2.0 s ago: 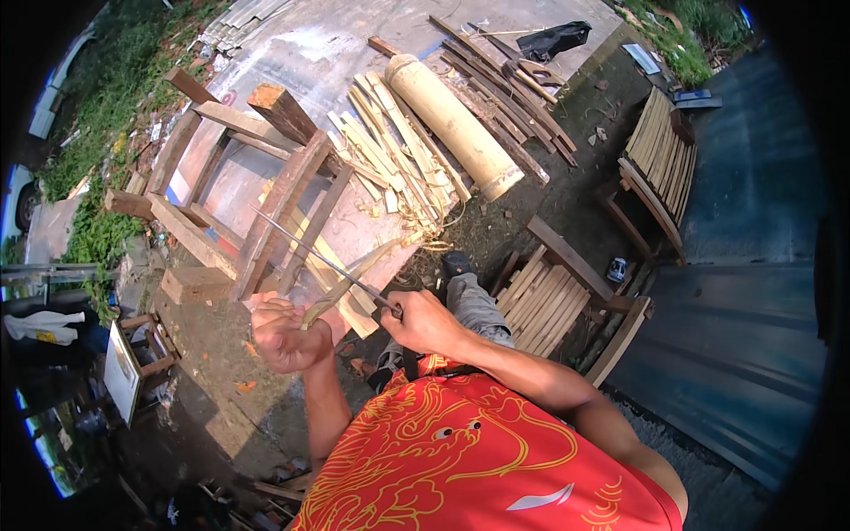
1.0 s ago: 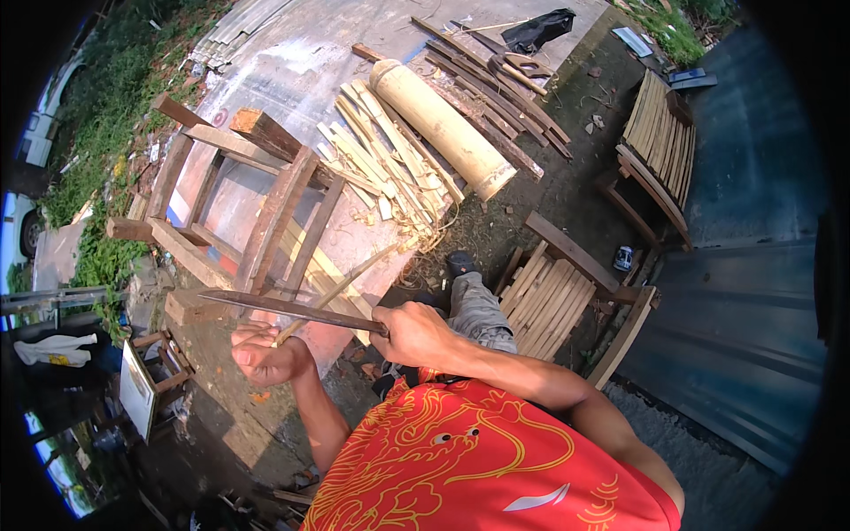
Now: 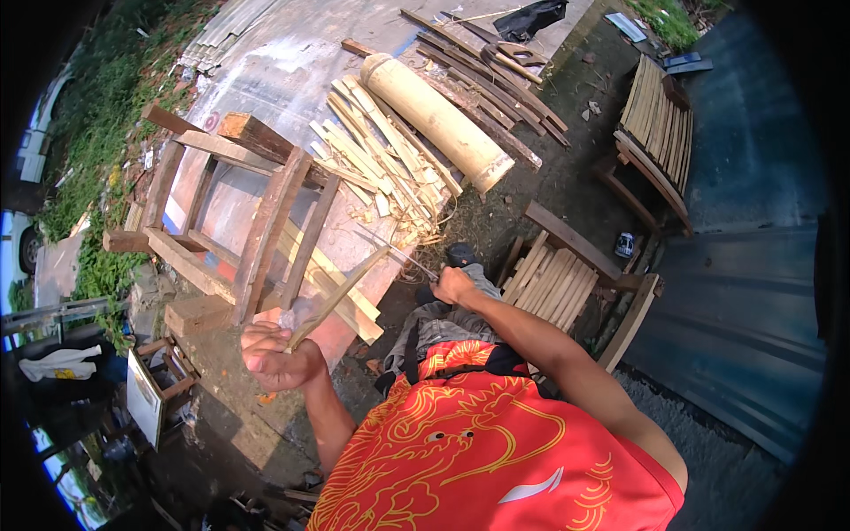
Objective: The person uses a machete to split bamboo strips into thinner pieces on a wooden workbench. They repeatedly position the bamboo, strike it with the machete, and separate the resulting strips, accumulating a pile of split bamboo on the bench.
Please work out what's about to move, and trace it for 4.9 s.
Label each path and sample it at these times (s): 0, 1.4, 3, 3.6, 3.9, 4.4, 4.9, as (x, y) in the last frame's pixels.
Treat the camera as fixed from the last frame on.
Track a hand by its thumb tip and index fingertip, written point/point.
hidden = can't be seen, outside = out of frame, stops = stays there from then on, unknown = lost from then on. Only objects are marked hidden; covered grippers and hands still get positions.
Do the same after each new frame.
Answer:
machete: (405, 258) (309, 305) (416, 257) (411, 232) (388, 163) (409, 126) (440, 128)
flat bamboo strip: (340, 293) (335, 289) (322, 289) (316, 260) (321, 221) (374, 230) (396, 227)
left hand: (251, 363)/(283, 348) (226, 351)/(259, 347) (252, 334)/(247, 297) (328, 262)/(335, 246) (314, 244)/(340, 223) (354, 258)/(396, 263) (378, 273)/(399, 268)
right hand: (433, 286)/(445, 285) (371, 327)/(373, 314) (445, 289)/(455, 286) (431, 271)/(443, 272) (399, 245)/(410, 246) (382, 219)/(384, 220) (411, 209)/(416, 217)

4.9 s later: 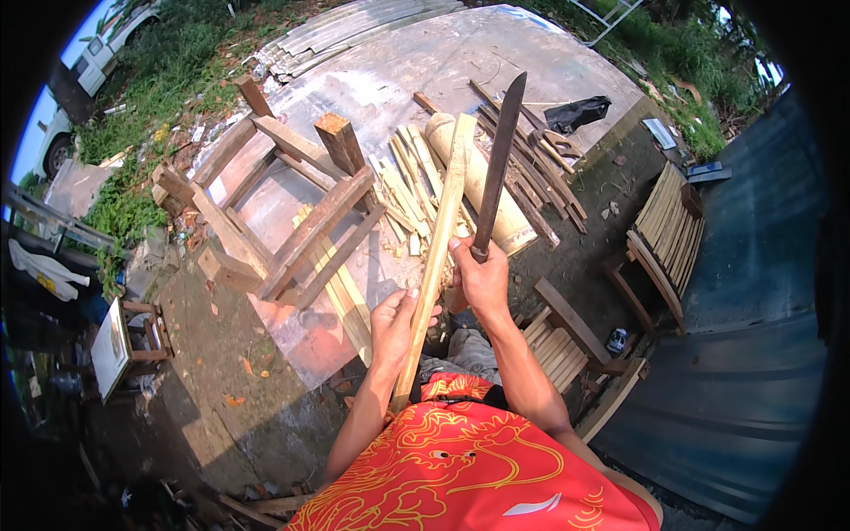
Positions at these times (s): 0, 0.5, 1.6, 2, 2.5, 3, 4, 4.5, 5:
machete: (494, 183) (513, 186) (449, 224) (404, 283) (389, 308) (405, 249) (449, 222) (466, 205) (510, 172)
flat bamboo strip: (437, 255) (428, 258) (442, 271) (417, 270) (422, 278) (416, 265) (437, 276) (442, 281) (443, 262)
left hand: (410, 289)/(427, 292) (411, 291)/(419, 290) (438, 326)/(432, 301) (432, 331)/(427, 305) (426, 339)/(420, 297) (425, 325)/(418, 280) (432, 355)/(433, 302) (434, 362)/(439, 308) (433, 301)/(428, 282)
right hand: (454, 242)/(456, 251) (480, 236)/(480, 240) (442, 283)/(446, 291) (447, 309)/(457, 311) (448, 295)/(455, 291) (449, 277)/(458, 272) (505, 226)/(507, 221) (527, 209)/(528, 202) (486, 221)/(473, 230)

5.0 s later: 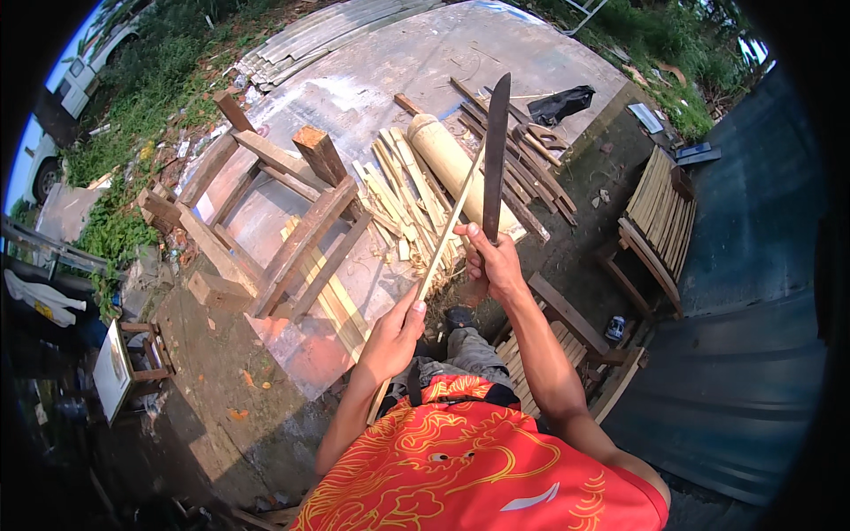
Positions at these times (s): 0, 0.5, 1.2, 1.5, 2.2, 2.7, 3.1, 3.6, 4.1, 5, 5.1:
machete: (494, 173) (465, 165) (379, 216) (393, 230) (343, 282) (318, 321) (338, 303) (317, 319) (367, 293) (364, 290) (340, 303)
flat bamboo strip: (432, 268) (431, 202) (368, 259) (362, 281) (359, 293) (370, 305) (366, 305) (362, 303) (361, 298) (342, 291) (342, 289)
left hand: (423, 309)/(418, 289) (415, 294)/(401, 276) (371, 238)/(353, 206) (342, 272)/(321, 246) (328, 323)/(312, 310) (341, 346)/(328, 331) (331, 351)/(317, 336) (324, 344)/(308, 331) (315, 332)/(303, 320) (284, 314)/(275, 303) (283, 311)/(273, 300)
right hand: (472, 225)/(460, 233) (428, 239)/(427, 234) (386, 275)/(385, 267) (401, 279)/(403, 277) (383, 329)/(388, 331) (384, 354)/(389, 352) (387, 344)/(393, 340) (380, 342)/(386, 342) (391, 332)/(392, 331) (396, 325)/(402, 324) (391, 331)/(396, 331)

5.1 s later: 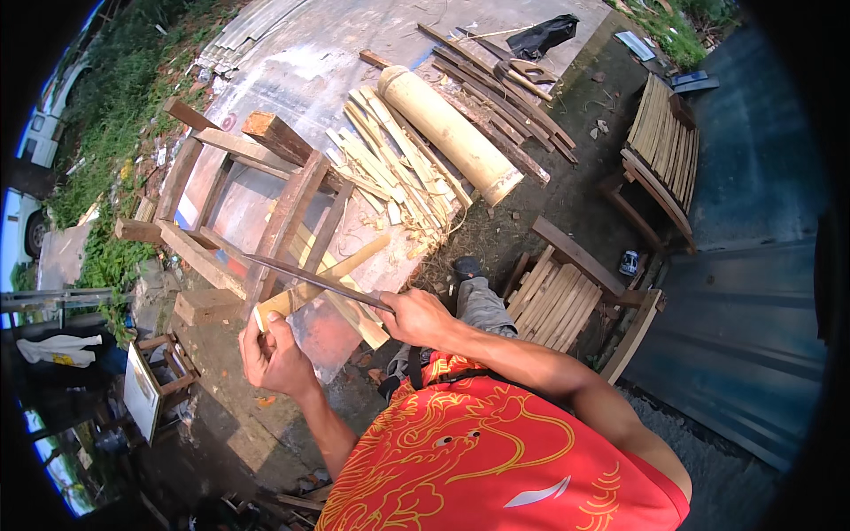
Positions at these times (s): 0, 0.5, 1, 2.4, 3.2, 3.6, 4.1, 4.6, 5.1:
machete: (332, 285) (380, 259) (406, 252) (309, 310) (353, 279) (393, 257) (406, 254) (316, 315) (319, 317)
flat bamboo strip: (324, 279) (328, 280) (335, 284) (333, 295) (330, 293) (331, 289) (331, 284) (339, 283) (345, 295)
left hand: (268, 315)/(256, 306) (272, 319)/(260, 310) (275, 327)/(263, 316) (291, 336)/(278, 328) (280, 340)/(273, 335) (280, 333)/(272, 329) (276, 323)/(264, 316) (296, 322)/(278, 318) (343, 347)/(302, 340)
right hand: (389, 306)/(396, 303) (415, 284)/(423, 285) (426, 275)/(436, 280) (365, 332)/(374, 332) (383, 316)/(386, 314) (418, 292)/(423, 291) (423, 278)/(436, 292) (374, 340)/(380, 333) (378, 351)/(384, 347)

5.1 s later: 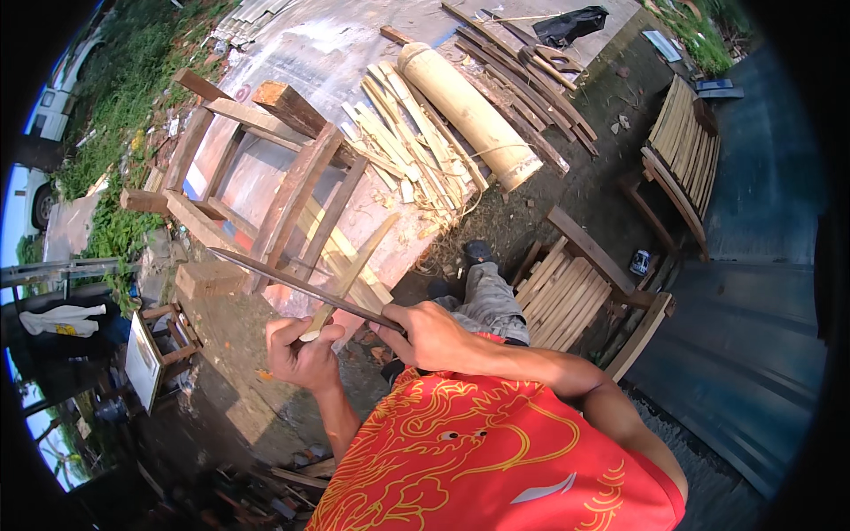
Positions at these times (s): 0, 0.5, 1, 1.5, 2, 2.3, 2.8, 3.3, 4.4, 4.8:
machete: (323, 295) (317, 319) (313, 324) (348, 280) (333, 304) (341, 297) (395, 234) (416, 235) (387, 184) (421, 167)
flat bamboo strip: (351, 273) (359, 277) (353, 277) (361, 278) (366, 276) (365, 276) (367, 278) (345, 253) (315, 252) (305, 233)
left hand: (346, 327)/(304, 318) (332, 328)/(319, 319) (324, 328)/(313, 321) (341, 333)/(328, 324) (346, 335)/(334, 326) (343, 332)/(333, 324) (361, 331)/(343, 325) (318, 337)/(314, 314) (262, 284)/(282, 283) (267, 268)/(288, 258)
right hand: (382, 334)/(388, 329) (388, 336)/(391, 330) (390, 345)/(389, 339) (398, 327)/(402, 326) (393, 322)/(401, 323) (402, 308)/(408, 309) (423, 266)/(426, 266) (434, 260)/(440, 267) (418, 225)/(427, 230) (438, 210)/(450, 225)

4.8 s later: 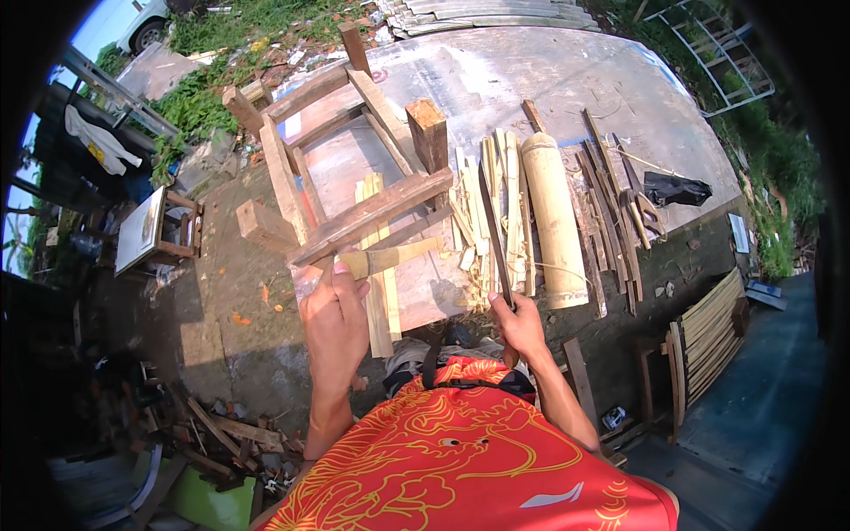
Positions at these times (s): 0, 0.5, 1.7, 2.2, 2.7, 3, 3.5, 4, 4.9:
machete: (498, 252) (410, 264) (376, 293) (400, 272) (366, 292) (368, 292) (369, 285) (372, 276) (393, 258)
flat bamboo strip: (388, 258) (414, 280) (428, 288) (425, 289) (425, 286) (425, 284) (427, 279) (417, 274) (425, 273)
left hand: (341, 267)/(357, 265) (376, 304)/(395, 306) (385, 336)/(406, 345) (387, 337)/(402, 348) (391, 335)/(400, 332) (389, 334)/(397, 337) (385, 323)/(402, 325) (366, 313)/(393, 321) (380, 308)/(390, 291)
right hand: (491, 296)/(491, 313) (450, 324)/(444, 335) (427, 339)/(439, 349) (440, 321)/(451, 335) (429, 327)/(440, 339) (428, 326)/(436, 339) stops

